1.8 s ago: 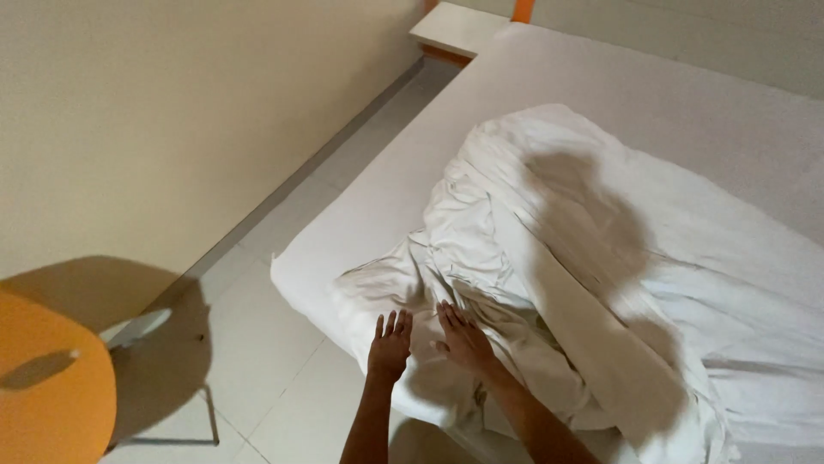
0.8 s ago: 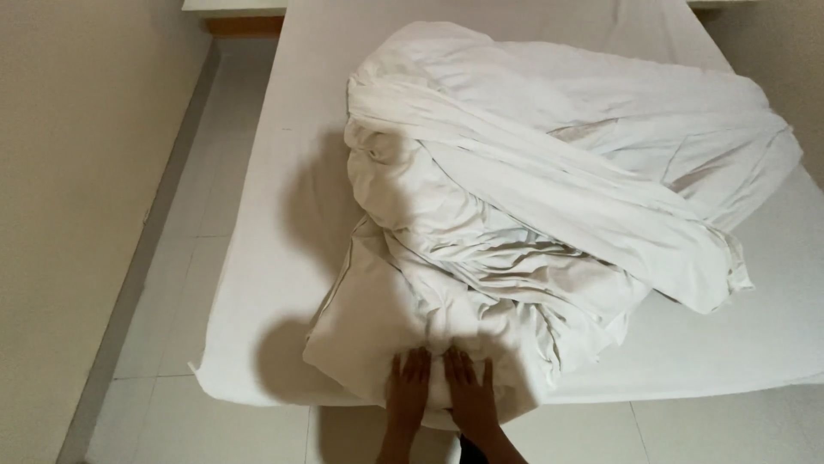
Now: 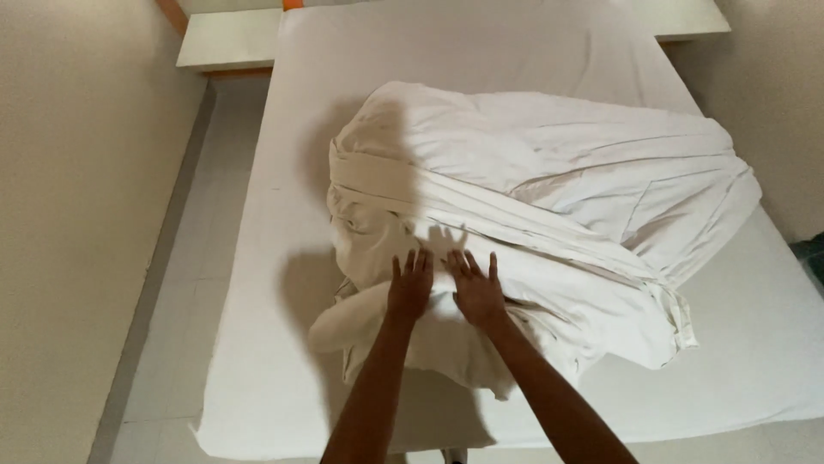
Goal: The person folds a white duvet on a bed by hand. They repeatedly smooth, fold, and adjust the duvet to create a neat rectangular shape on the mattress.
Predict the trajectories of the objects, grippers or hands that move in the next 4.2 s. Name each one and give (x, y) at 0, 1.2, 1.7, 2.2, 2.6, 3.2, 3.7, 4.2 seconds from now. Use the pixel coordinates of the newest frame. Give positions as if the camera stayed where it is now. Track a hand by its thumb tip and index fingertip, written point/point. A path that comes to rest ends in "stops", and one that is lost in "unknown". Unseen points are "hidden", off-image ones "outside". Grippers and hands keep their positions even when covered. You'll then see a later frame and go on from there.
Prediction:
white duvet: (515, 226) (488, 210) (490, 210) (489, 198) (479, 202) (484, 200) (497, 211) (501, 258)
left hand: (425, 282)/(427, 251) (420, 210)/(417, 187) (418, 249)/(423, 210) (414, 243)/(419, 210) (424, 254)/(422, 218) (417, 255)/(429, 232) (441, 249)/(448, 223) (453, 352)/(460, 327)
right hand: (458, 292)/(451, 252) (447, 209)/(471, 189) (419, 246)/(433, 208) (411, 244)/(438, 199) (426, 248)/(448, 220) (438, 242)/(446, 210) (470, 253)/(467, 218) (482, 355)/(472, 316)

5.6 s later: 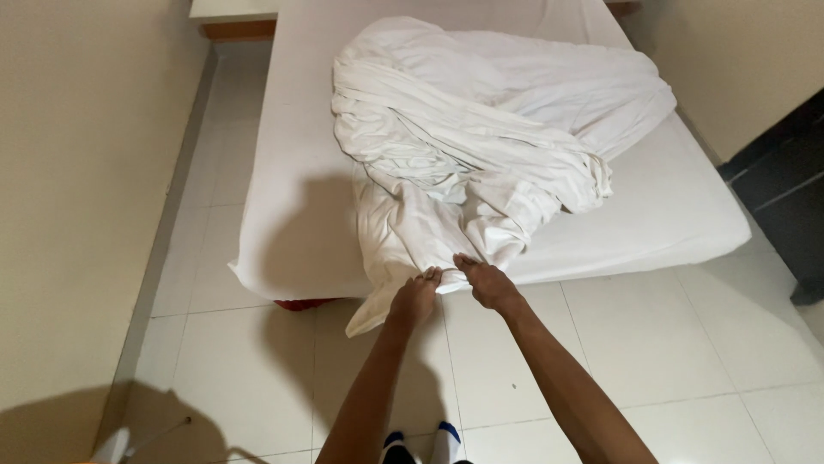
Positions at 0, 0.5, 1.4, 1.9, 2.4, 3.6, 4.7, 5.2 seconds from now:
white duvet: (483, 142) (489, 144) (477, 141) (497, 154) (481, 157) stops
left hand: (425, 290)/(437, 268) (402, 266)/(414, 249) (333, 195)/(342, 188) (318, 204)/(318, 204) (266, 164)/(262, 144) (254, 119)/(256, 100) (291, 55)/(297, 33) (329, 81)/(338, 59)
right hand: (483, 280)/(455, 256) (453, 259)/(434, 237) (374, 196)/(368, 172) (353, 210)/(363, 192) (296, 171)/(309, 141) (259, 108)/(275, 88) (290, 59)/(307, 43) (317, 75)/(335, 56)

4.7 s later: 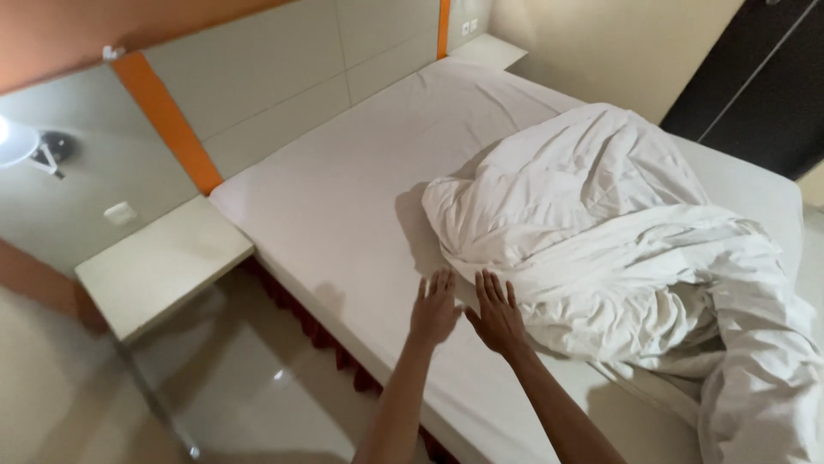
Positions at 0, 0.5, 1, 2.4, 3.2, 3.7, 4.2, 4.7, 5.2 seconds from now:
white duvet: (631, 264) (631, 264) (586, 253) (593, 259) (606, 226) (595, 259) (603, 247) (605, 256) (601, 256)
left hand: (461, 306)/(450, 271) (466, 295)/(462, 261) (462, 296)/(464, 260) (495, 233)/(501, 221) (596, 151)/(598, 122) (523, 247)/(526, 216) (537, 259)/(549, 234) (525, 281)/(525, 248) (523, 304)/(526, 275)
right hand: (465, 312)/(480, 276) (466, 301)/(482, 263) (469, 304)/(478, 253) (519, 232)/(511, 205) (616, 143)/(635, 120) (526, 251)/(556, 226) (535, 262)/(576, 221) (545, 289)/(537, 273) (488, 355)/(505, 322)

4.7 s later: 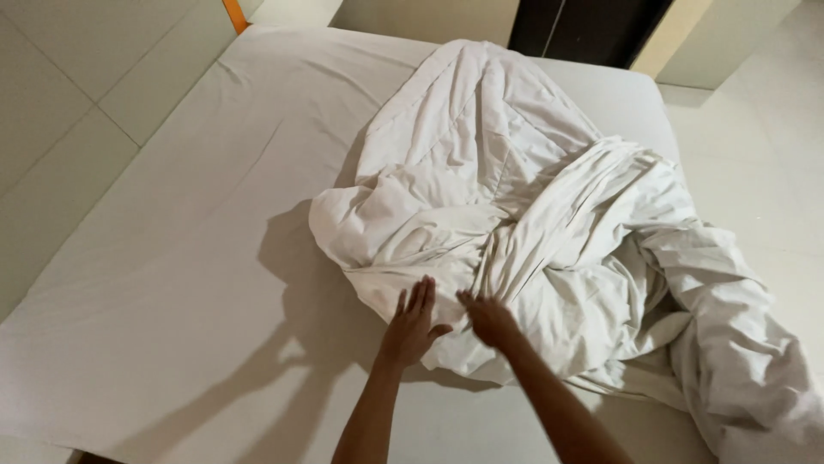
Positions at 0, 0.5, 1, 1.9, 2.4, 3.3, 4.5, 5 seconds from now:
white duvet: (521, 245) (519, 249) (500, 257) (486, 233) (484, 242) (489, 252) (503, 318) (503, 318)
left hand: (452, 327)/(437, 282) (460, 349)/(449, 311) (430, 284)/(419, 240) (426, 324)/(418, 295) (410, 422)/(422, 397) (440, 456)/(437, 412) (463, 366)/(451, 325) (458, 364)/(446, 321)
right hand: (474, 308)/(457, 290) (441, 422)/(444, 369) (449, 308)/(470, 237) (442, 309)/(430, 282) (445, 429)/(438, 412) outside/(461, 423) (469, 376)/(496, 328) (495, 372)/(521, 324)

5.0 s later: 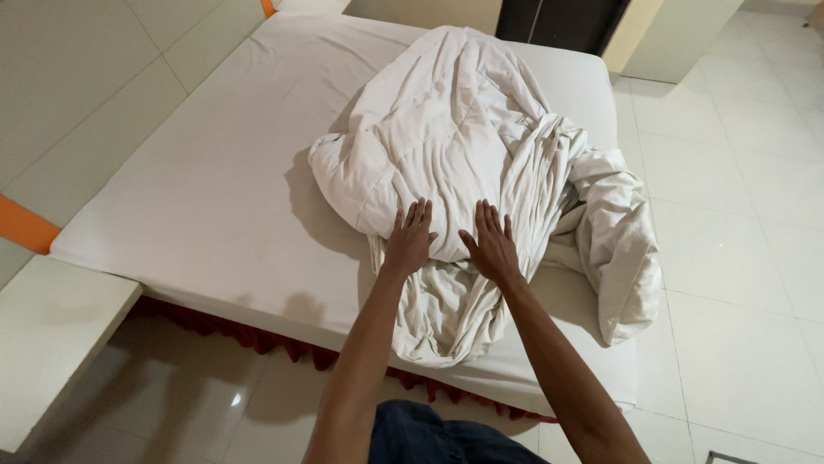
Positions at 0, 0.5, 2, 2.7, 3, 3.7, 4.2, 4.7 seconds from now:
white duvet: (470, 187) (470, 187) (473, 192) (465, 197) (467, 193) (459, 221) stops
left hand: (435, 233)/(427, 201) (424, 237)/(415, 208) (406, 233)/(410, 226) (390, 237)/(406, 232) (395, 270)/(405, 261) (392, 342)/(401, 332) (415, 313)/(406, 283) (385, 290)/(377, 264)
right hand: (460, 231)/(480, 202) (452, 233)/(471, 206) (427, 256)/(429, 228) (442, 237)/(440, 215) (445, 264)/(441, 241) (451, 334)/(443, 311) (422, 321)/(434, 284) (404, 293)/(411, 259)

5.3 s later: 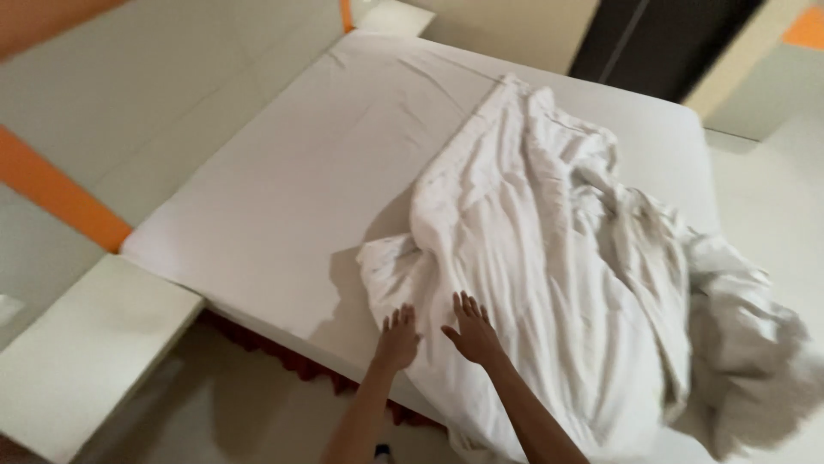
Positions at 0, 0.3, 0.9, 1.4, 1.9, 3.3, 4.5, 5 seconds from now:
white duvet: (547, 277) (547, 277) (555, 247) (573, 238) (523, 254) (554, 298) stops
left hand: (421, 335)/(412, 307) (403, 309)/(395, 285) (412, 281)/(397, 258) (403, 277)/(399, 267) (300, 267)/(307, 276) (437, 341)/(436, 318) (597, 367)/(591, 335) (587, 373)/(569, 344)
right hand: (444, 327)/(459, 294) (419, 297)/(435, 267) (417, 254)/(436, 222) (447, 244)/(463, 228) (427, 219)/(438, 201) (493, 355)/(521, 340) (599, 374)/(631, 349) (616, 369)/(629, 333)

